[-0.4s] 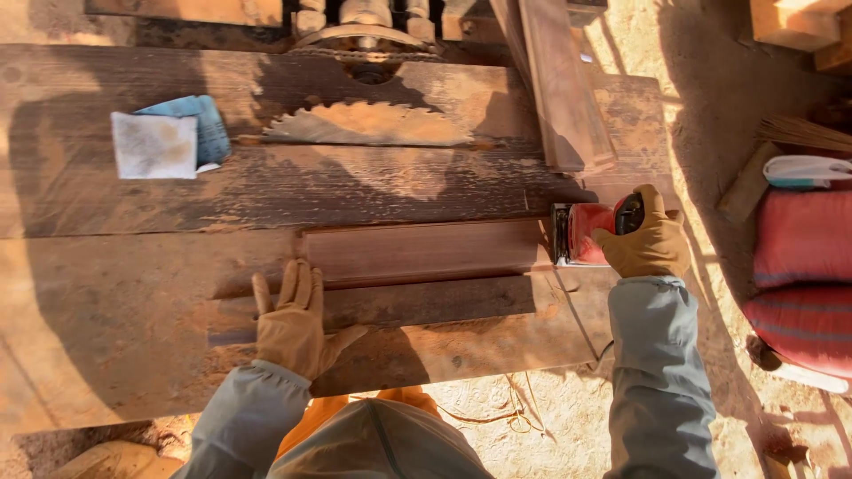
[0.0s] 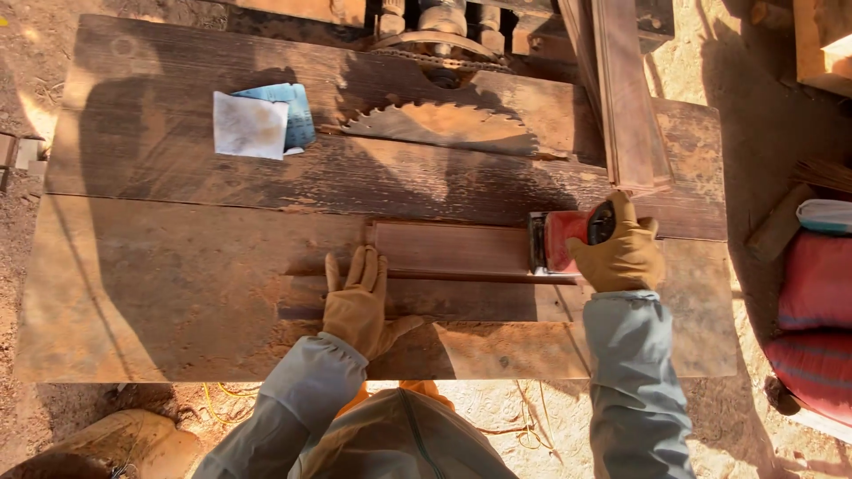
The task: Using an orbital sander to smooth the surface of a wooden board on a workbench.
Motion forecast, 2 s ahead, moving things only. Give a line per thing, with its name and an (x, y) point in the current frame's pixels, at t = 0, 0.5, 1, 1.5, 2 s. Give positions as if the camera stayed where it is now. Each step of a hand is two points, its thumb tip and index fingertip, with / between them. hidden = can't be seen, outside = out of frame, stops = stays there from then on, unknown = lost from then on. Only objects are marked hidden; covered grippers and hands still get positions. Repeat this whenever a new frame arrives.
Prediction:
red and black orbital sander: (570, 241) (470, 246) (386, 240) (451, 236) (619, 245)
left hand: (421, 321)/(378, 256) (364, 291)/(344, 253) (331, 285)/(316, 258) (374, 287)/(360, 256) (449, 281)/(416, 247)
right hand: (571, 244)/(610, 197) (466, 249)/(502, 197) (381, 221)/(415, 189) (445, 216)/(484, 178) (616, 246)/(660, 199)

